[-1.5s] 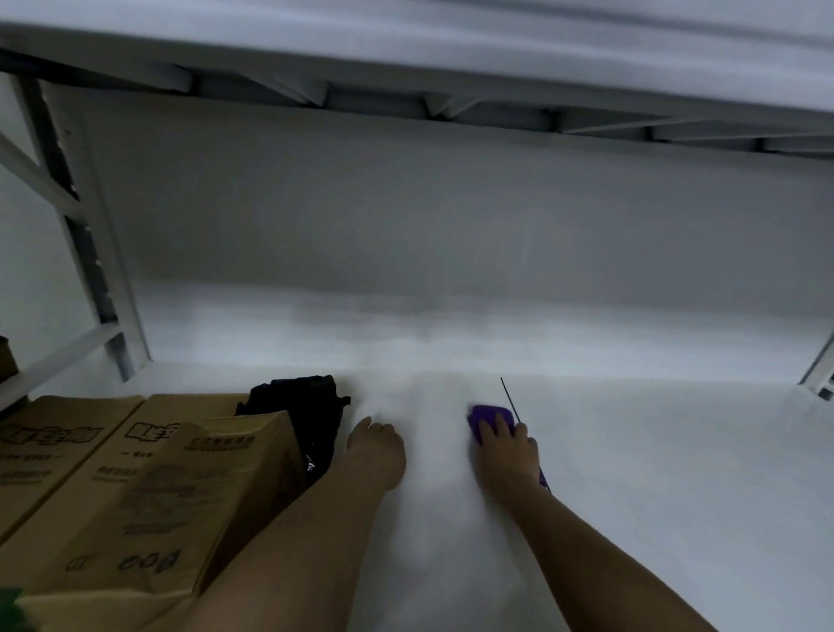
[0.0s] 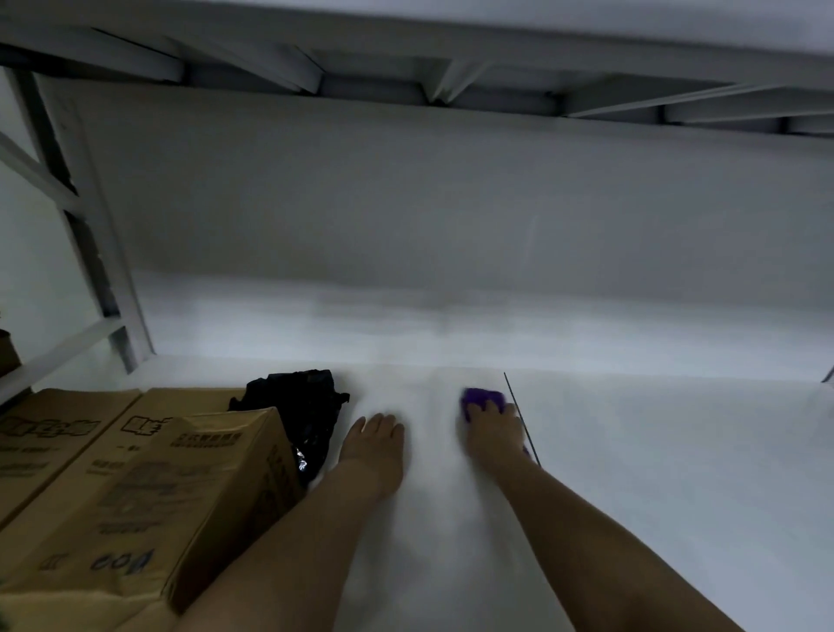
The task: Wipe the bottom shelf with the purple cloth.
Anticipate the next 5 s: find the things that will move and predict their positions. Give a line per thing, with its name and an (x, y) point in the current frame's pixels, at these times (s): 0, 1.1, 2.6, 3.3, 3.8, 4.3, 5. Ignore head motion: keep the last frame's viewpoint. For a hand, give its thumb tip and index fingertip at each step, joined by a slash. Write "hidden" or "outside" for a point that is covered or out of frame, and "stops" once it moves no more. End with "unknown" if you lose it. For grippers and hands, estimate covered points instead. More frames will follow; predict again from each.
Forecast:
purple cloth: (483, 405) (530, 451) (402, 440) (373, 414) (354, 450) (369, 473) (375, 469)
left hand: (393, 449)/(398, 411) (432, 482)/(406, 435) (341, 515)/(337, 475) (328, 514)/(347, 464) (322, 525)/(331, 480) (335, 544)/(347, 490) (322, 559)/(335, 497)
right hand: (477, 418)/(477, 401) (515, 471)/(518, 448) (419, 478)/(394, 452) (370, 432)/(361, 396) (389, 483)/(357, 466) (397, 502)/(367, 491) (397, 489)/(366, 458)

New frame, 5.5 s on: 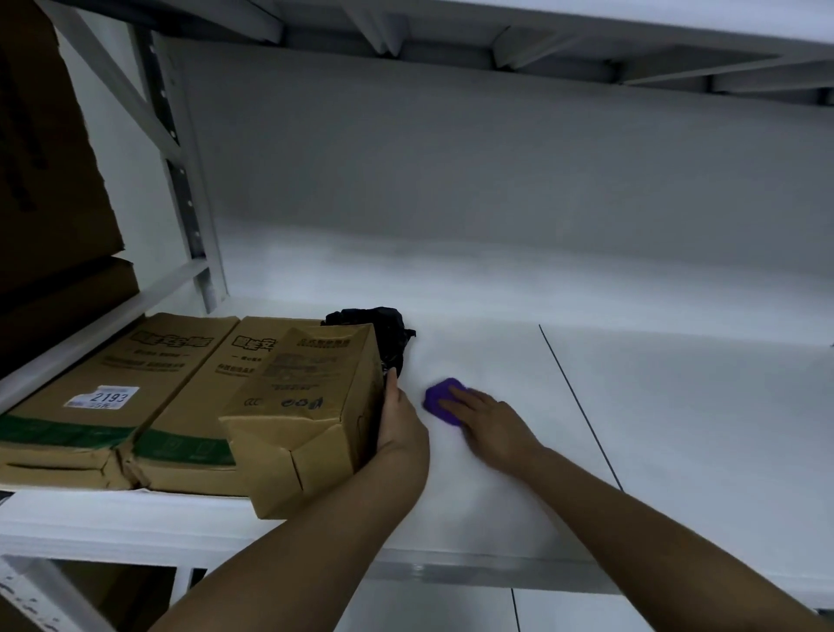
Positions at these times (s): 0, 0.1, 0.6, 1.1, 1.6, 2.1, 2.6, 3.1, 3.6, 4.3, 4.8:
purple cloth: (444, 400) (439, 399) (503, 402) (542, 409) (551, 416) (520, 425) (530, 455) (522, 455) (533, 464) (477, 455) (462, 442)
left hand: (403, 444)/(408, 402) (405, 442)/(411, 401) (432, 446)/(431, 415) (459, 438)/(453, 417) (480, 438)/(474, 401) (491, 450)/(472, 410) (502, 467)/(480, 425) (468, 467)/(448, 421) (450, 470)/(439, 426) (447, 462)/(443, 413) (443, 458)/(446, 403)
right hand: (472, 425)/(446, 412) (450, 429)/(427, 408) (511, 418)/(491, 389) (568, 447)/(535, 418) (583, 455)/(549, 426) (559, 462)/(523, 442) (558, 480)/(516, 455) (531, 517)/(503, 481) (534, 517)/(512, 474) (491, 497)/(462, 462) (445, 485)/(428, 463)

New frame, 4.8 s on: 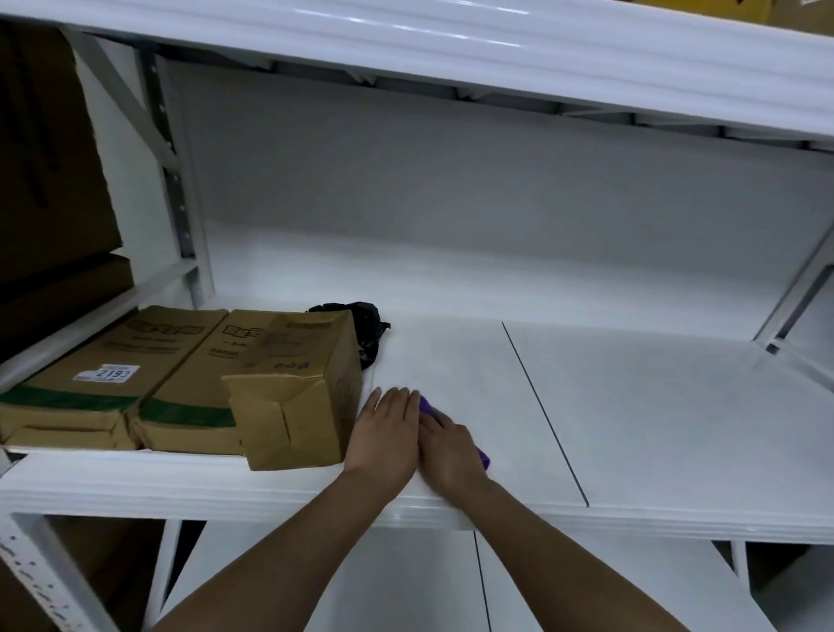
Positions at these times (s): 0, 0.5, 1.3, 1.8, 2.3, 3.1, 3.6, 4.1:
purple cloth: (429, 412) (395, 410) (384, 418) (383, 431) (383, 449) (382, 451) (416, 456) (530, 460)
left hand: (410, 418)/(414, 373) (387, 459)/(375, 431) (379, 461)/(381, 433) (371, 477)/(374, 455) (356, 527)/(370, 494) (346, 513)/(347, 500) (388, 502)/(385, 491) (450, 494)/(443, 479)
right hand: (413, 447)/(400, 431) (400, 429)/(383, 397) (399, 444)/(379, 430) (398, 472)/(375, 454) (398, 486)/(370, 461) (380, 486)/(370, 440) (405, 493)/(400, 472) (512, 495)/(504, 483)

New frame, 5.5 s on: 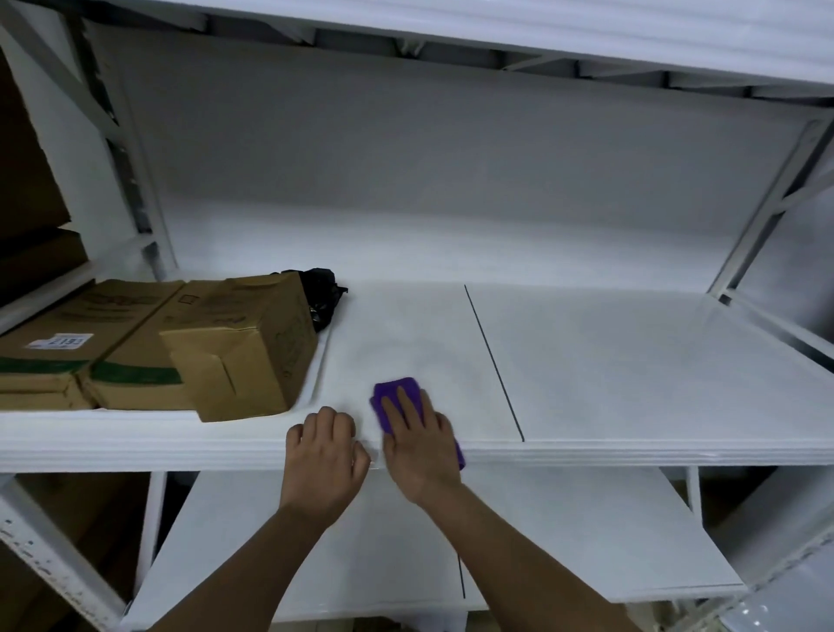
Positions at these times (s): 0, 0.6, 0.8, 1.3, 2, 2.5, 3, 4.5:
purple cloth: (400, 405) (332, 400) (356, 399) (382, 396) (482, 388) (370, 402) (441, 399) (237, 209)
left hand: (355, 439)/(344, 443) (289, 442)/(281, 457) (297, 441)/(291, 453) (322, 423)/(317, 441) (351, 433)/(345, 450) (362, 426)/(363, 438) (390, 392)/(387, 414) (181, 194)/(179, 196)
right hand: (391, 448)/(388, 438) (310, 432)/(319, 422) (350, 429)/(355, 417) (377, 428)/(380, 423) (462, 398)/(471, 370) (368, 428)/(360, 410) (429, 376)/(420, 360) (277, 212)/(285, 205)

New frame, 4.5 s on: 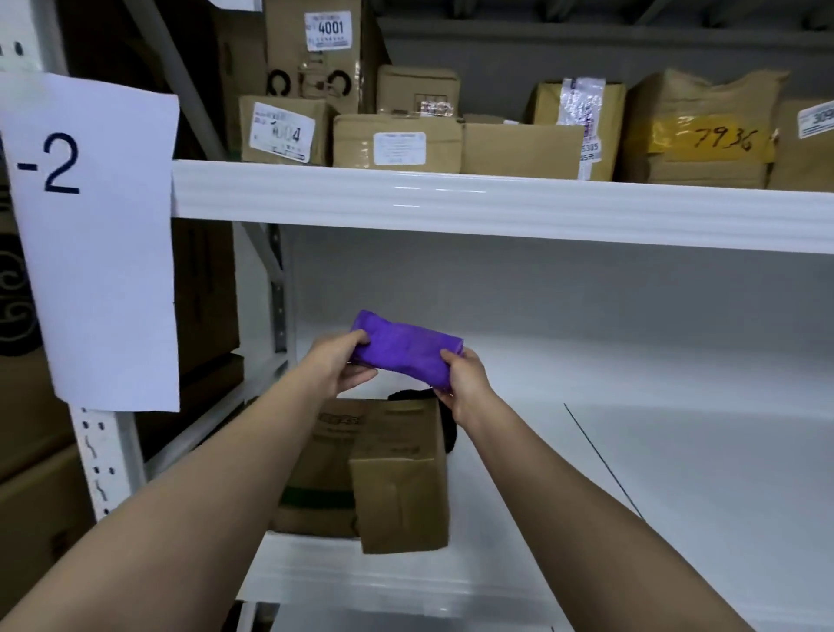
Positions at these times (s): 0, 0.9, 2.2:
purple cloth: (407, 349) (343, 341) (317, 386)
left hand: (369, 339)/(365, 340) (305, 347)/(306, 333) (302, 380)/(301, 386)
right hand: (439, 352)/(439, 344) (373, 340)/(373, 340) (328, 379)/(331, 384)

